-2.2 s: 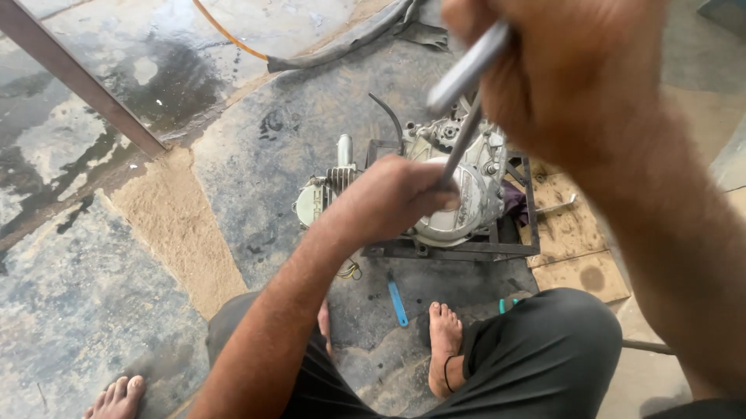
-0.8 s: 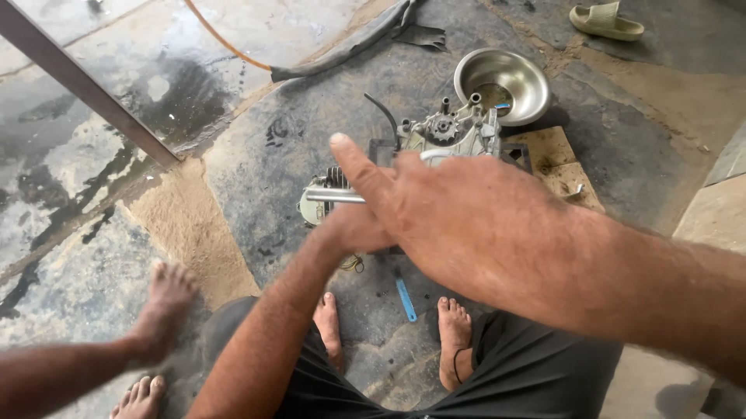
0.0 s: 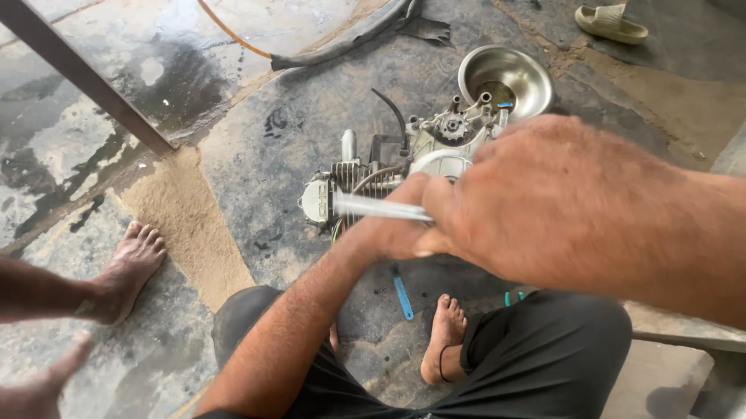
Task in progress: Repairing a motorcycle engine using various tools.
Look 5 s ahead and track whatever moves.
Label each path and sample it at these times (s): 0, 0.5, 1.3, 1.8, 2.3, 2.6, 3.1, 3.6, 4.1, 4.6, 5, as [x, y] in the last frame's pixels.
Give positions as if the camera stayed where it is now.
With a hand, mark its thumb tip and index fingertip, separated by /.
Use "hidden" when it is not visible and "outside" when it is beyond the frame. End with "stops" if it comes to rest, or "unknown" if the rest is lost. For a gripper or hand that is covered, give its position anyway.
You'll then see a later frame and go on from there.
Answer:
steel T-handle socket wrench: [429, 215] [437, 214] [411, 199] [428, 224] [423, 221] [424, 195] [433, 232] [418, 256] [430, 205] [424, 221] [624, 96]
left hand: [469, 239]/[465, 221] [463, 234]/[465, 207] [466, 225]/[465, 194] [467, 236]/[458, 198] [463, 224]/[456, 201] [459, 213]/[451, 196] [552, 204]/[556, 182] unknown
right hand: [484, 227]/[477, 188] [485, 209]/[523, 166] [477, 235]/[395, 213] [449, 224]/[390, 177] [388, 255]/[413, 170] [402, 216]/[430, 184] [404, 259]/[335, 234] [409, 249]/[357, 213] [428, 232]/[385, 167] [457, 222]/[400, 171] [658, 20]/outside

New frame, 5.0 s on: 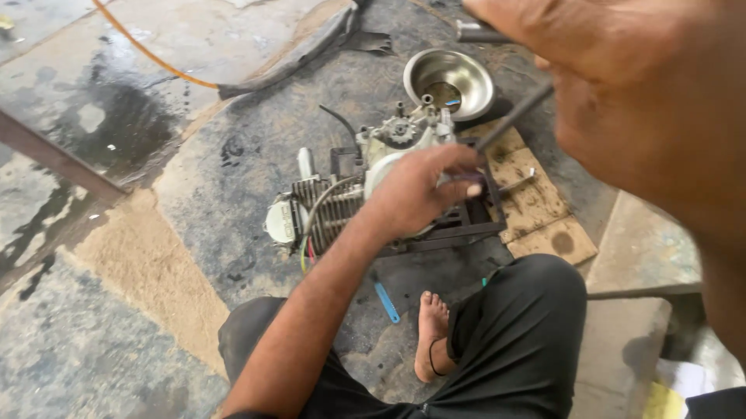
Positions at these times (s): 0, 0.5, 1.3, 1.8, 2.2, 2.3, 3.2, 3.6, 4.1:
steel T-handle socket wrench: [542, 93] [530, 108] [510, 114] [489, 117] [492, 122] [489, 128] [530, 118] [537, 121] [540, 119]
left hand: [473, 192]/[476, 170] [473, 176]/[475, 157] [512, 148]/[507, 135] [513, 139]/[513, 124] [530, 150]/[530, 128] [527, 153]/[526, 131] [526, 155]/[510, 147] [530, 158]/[516, 148] [525, 162]/[511, 148]
right hand: [546, 28]/[492, 10] [532, 72]/[482, 48] [523, 94]/[498, 47] [524, 117]/[510, 56] [582, 81]/[549, 68] [564, 71]/[497, 52] [558, 86]/[534, 26] [567, 77]/[517, 29] [567, 78]/[514, 21]

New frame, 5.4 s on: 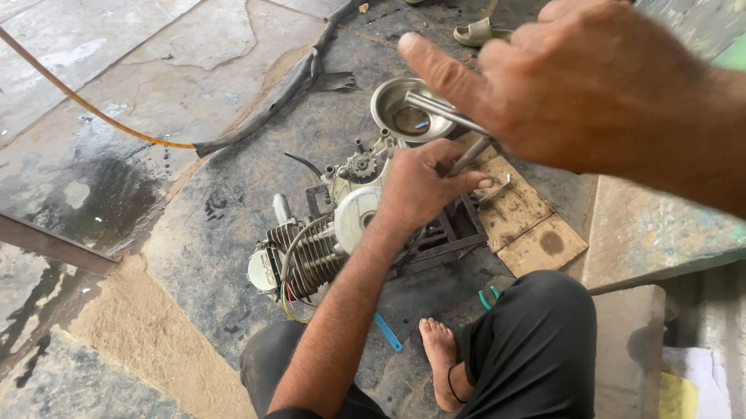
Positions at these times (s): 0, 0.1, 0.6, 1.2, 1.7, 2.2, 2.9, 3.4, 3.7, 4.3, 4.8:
steel T-handle socket wrench: [487, 136] [482, 141] [445, 129] [467, 134] [469, 125] [468, 114] [452, 129] [468, 138] [463, 137] [501, 87] [453, 83]
left hand: [485, 179]/[469, 162] [485, 181]/[468, 162] [481, 168]/[460, 155] [492, 179]/[469, 161] [488, 172]/[469, 154] [487, 160]/[469, 156] [404, 85]/[421, 79] [478, 55]/[511, 76] [486, 51]/[500, 78] [399, 225]/[367, 183] [411, 249]/[370, 182]
right hand: [493, 115]/[422, 85] [496, 108]/[413, 93] [495, 126]/[421, 112] [490, 117]/[416, 108] [494, 119]/[459, 79] unknown

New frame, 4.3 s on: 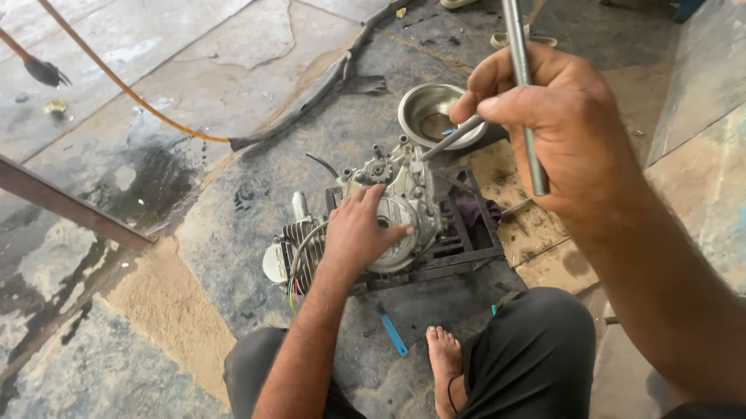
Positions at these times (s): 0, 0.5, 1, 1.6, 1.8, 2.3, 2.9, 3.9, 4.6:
steel T-handle socket wrench: [513, 99] [467, 92] [438, 88] [423, 67] [397, 95] [385, 67] [402, 69] [352, 79] [336, 80]
left hand: [411, 229]/[383, 185] [421, 254]/[386, 184] [428, 269]/[394, 187] [434, 270]/[399, 190] [432, 269]/[400, 189] [430, 266]/[400, 188] [431, 268]/[396, 189] [359, 167]/[362, 154] [362, 169]/[358, 168]
right hand: [499, 106]/[478, 89] [452, 95]/[436, 78] [440, 107]/[417, 102] [420, 87]/[408, 90] [384, 114]/[405, 108] [336, 87]/[403, 69] [349, 73]/[420, 76] [286, 94]/[360, 76] [301, 130]/[342, 71]

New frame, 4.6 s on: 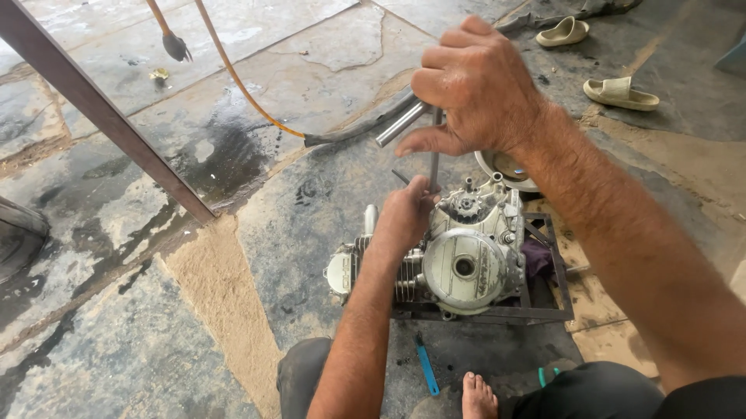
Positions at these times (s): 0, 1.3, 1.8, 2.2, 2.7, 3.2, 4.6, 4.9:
steel T-handle socket wrench: [436, 107] [436, 147] [423, 153] [421, 143] [419, 140] [441, 131] [407, 150] [418, 183]
left hand: [435, 195]/[431, 193] [428, 206]/[425, 205] [437, 207]/[434, 204] [434, 228]/[422, 229] [426, 219]/[418, 222] [424, 223]/[418, 222] [424, 221]/[412, 223] [431, 266]/[423, 267]
right hand: [402, 158]/[453, 103] [394, 199]/[450, 146] [385, 183]/[445, 145] [383, 195]/[447, 146] [386, 197]/[436, 147] [401, 160]/[448, 139] [365, 201]/[430, 155] [386, 248]/[437, 190]

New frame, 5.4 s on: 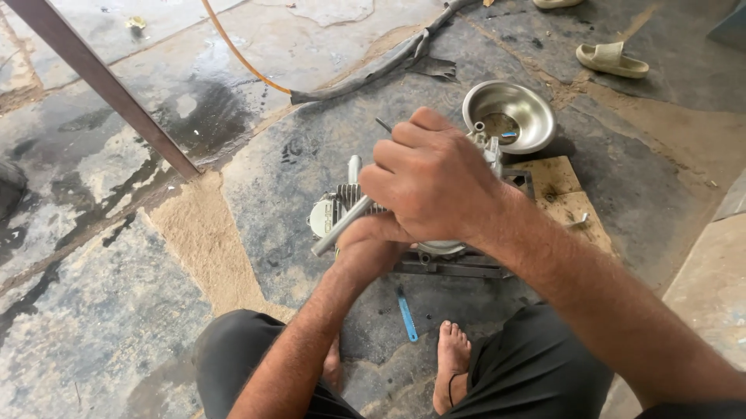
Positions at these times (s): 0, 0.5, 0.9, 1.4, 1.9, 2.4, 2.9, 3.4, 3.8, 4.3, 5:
steel T-handle socket wrench: [379, 198] [366, 196] [447, 224] [409, 204] [411, 223] [421, 231] [545, 146] [624, 111] [615, 121] [609, 124] [584, 137]
left hand: [399, 228]/[400, 226] [421, 243]/[417, 229] [421, 247]/[420, 244] [398, 225]/[400, 198] [332, 245]/[413, 191] [366, 219]/[435, 204] [462, 249]/[480, 215] [535, 201]/[547, 180] [528, 195]/[538, 181] [526, 198]/[531, 188] [515, 206]/[518, 190]
right hand: [344, 234]/[396, 191] [352, 222]/[371, 183] [402, 272]/[431, 212] [372, 243]/[438, 203] [365, 255]/[432, 208] [372, 257]/[441, 223] [496, 206]/[543, 140] [574, 123]/[656, 99] [572, 130]/[640, 111] [568, 146]/[630, 114] [573, 168]/[596, 123]

